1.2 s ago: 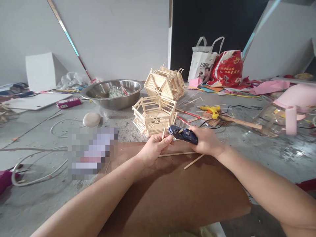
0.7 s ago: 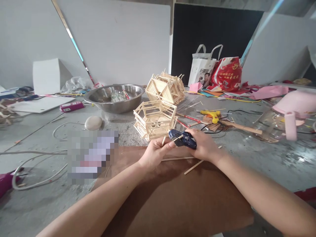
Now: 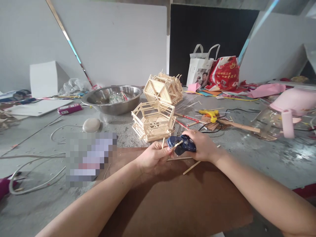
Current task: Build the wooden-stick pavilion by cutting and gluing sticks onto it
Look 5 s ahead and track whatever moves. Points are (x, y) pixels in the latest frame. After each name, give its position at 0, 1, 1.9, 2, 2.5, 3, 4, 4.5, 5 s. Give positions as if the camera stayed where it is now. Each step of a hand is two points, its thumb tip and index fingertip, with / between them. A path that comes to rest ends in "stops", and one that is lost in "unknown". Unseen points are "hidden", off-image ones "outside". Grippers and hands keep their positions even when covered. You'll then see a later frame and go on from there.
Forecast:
blue-handled cutters: (182, 144) (188, 136) (185, 137) (185, 137) (186, 136) (183, 133) stops
yellow hot glue gun: (211, 115) (211, 115) (211, 115) (211, 115) (211, 115) (211, 115) (211, 115) (208, 114) (211, 105)
short wooden stick: (177, 145) (173, 141) (165, 141) (165, 141) (171, 141) (179, 142) (173, 138) (168, 160) (162, 155)
short wooden stick: (163, 144) (161, 142) (160, 141) (160, 142) (165, 144) (169, 152) (169, 141) (160, 163) (152, 160)
left hand: (172, 147)/(172, 158) (171, 142)/(169, 153) (169, 144)/(172, 144) (169, 144)/(172, 144) (172, 147)/(175, 147) (165, 151)/(174, 147) (167, 143)/(168, 145) (164, 160)/(164, 166) (158, 158)/(159, 162)
right hand: (185, 151)/(182, 137) (189, 141)/(191, 135) (187, 146)/(187, 128) (187, 146)/(187, 128) (184, 144)/(180, 134) (185, 137)/(183, 139) (178, 135)/(176, 134) (208, 116)/(216, 121) (215, 111)/(216, 113)

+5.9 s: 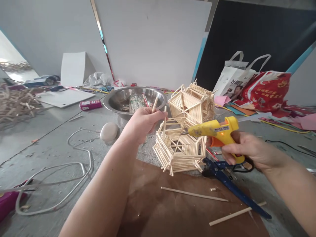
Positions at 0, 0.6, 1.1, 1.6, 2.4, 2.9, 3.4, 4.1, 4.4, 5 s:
yellow hot glue gun: (220, 133) (215, 141) (211, 145) (207, 145) (205, 144) (204, 145) (206, 145) (211, 145) (210, 146) (207, 146)
short wooden stick: (165, 120) (166, 126) (166, 131) (170, 133) (171, 134) (171, 135) (175, 141) (174, 150) stops
short wooden stick: (155, 107) (160, 111) (161, 113) (165, 115) (168, 117) (168, 118) (172, 123) (177, 128) (178, 129) (181, 130)
left hand: (166, 114)/(164, 121) (169, 120)/(162, 126) (171, 121)/(163, 128) (174, 124)/(170, 130) (176, 126)/(172, 132) (178, 127)/(172, 133) (180, 132)/(168, 135) (182, 136)/(171, 140) (182, 136)/(173, 141) (183, 136)/(175, 142)
right hand: (220, 147)/(217, 147) (220, 145)/(213, 151) (216, 143)/(209, 154) (210, 142)/(207, 155) (208, 142)/(207, 156) (208, 143)/(205, 156) (209, 144)/(208, 156) (217, 143)/(211, 156) (216, 144)/(210, 157) (212, 145)/(202, 151)

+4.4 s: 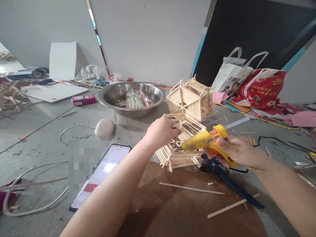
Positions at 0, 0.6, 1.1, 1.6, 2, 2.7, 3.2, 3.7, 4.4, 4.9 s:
yellow hot glue gun: (209, 142) (207, 141) (210, 143) (208, 147) (208, 146) (210, 145) (223, 144) (219, 147) stops
right hand: (216, 140)/(209, 153) (212, 140)/(201, 147) (217, 142)/(210, 155) (214, 153)/(214, 163) (214, 149)/(213, 164) (214, 149)/(218, 166) (231, 147)/(219, 161) (227, 152)/(214, 159) (227, 150)/(212, 158) (230, 148)/(220, 162)

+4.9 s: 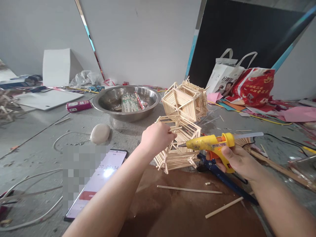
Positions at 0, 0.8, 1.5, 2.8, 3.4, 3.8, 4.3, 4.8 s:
yellow hot glue gun: (213, 145) (198, 154) (199, 152) (200, 152) (242, 139) (249, 138) (234, 142) (202, 153)
left hand: (174, 135)/(167, 140) (175, 135)/(168, 139) (175, 135)/(168, 140) (176, 142)/(165, 142) unknown
right hand: (222, 148)/(214, 162) (204, 158)/(200, 171) (205, 156)/(200, 168) (205, 155)/(196, 162) (262, 141)/(230, 148) (273, 143)/(232, 144) (253, 146)/(222, 149) (204, 159)/(195, 166)

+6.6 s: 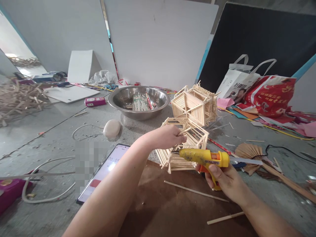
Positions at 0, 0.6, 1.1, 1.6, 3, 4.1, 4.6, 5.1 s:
right hand: (207, 166)/(198, 170) (207, 166)/(198, 171) (206, 165)/(198, 170) (206, 166)/(200, 172) (205, 163)/(201, 172) (205, 163)/(200, 170) (204, 163)/(204, 175) (205, 163)/(202, 173)

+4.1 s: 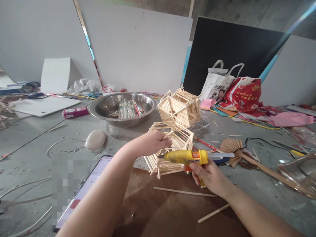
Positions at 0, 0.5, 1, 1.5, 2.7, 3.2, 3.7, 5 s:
yellow hot glue gun: (189, 159) (189, 159) (189, 159) (189, 159) (189, 159) (189, 159) (210, 156) hidden
short wooden stick: (169, 134) (169, 133) (168, 134) (166, 132) (166, 132) (165, 133) (165, 133) (164, 130)
left hand: (173, 142)/(166, 151) (173, 142)/(164, 151) (172, 142)/(165, 151) (170, 140)/(160, 148) (171, 139)/(165, 149) (171, 140)/(169, 148) stops
right hand: (190, 164)/(187, 172) (189, 165)/(191, 176) (190, 165)/(189, 175) (190, 165)/(187, 174) (190, 165)/(189, 175) (190, 165)/(188, 174) (218, 160)/(203, 163) unknown

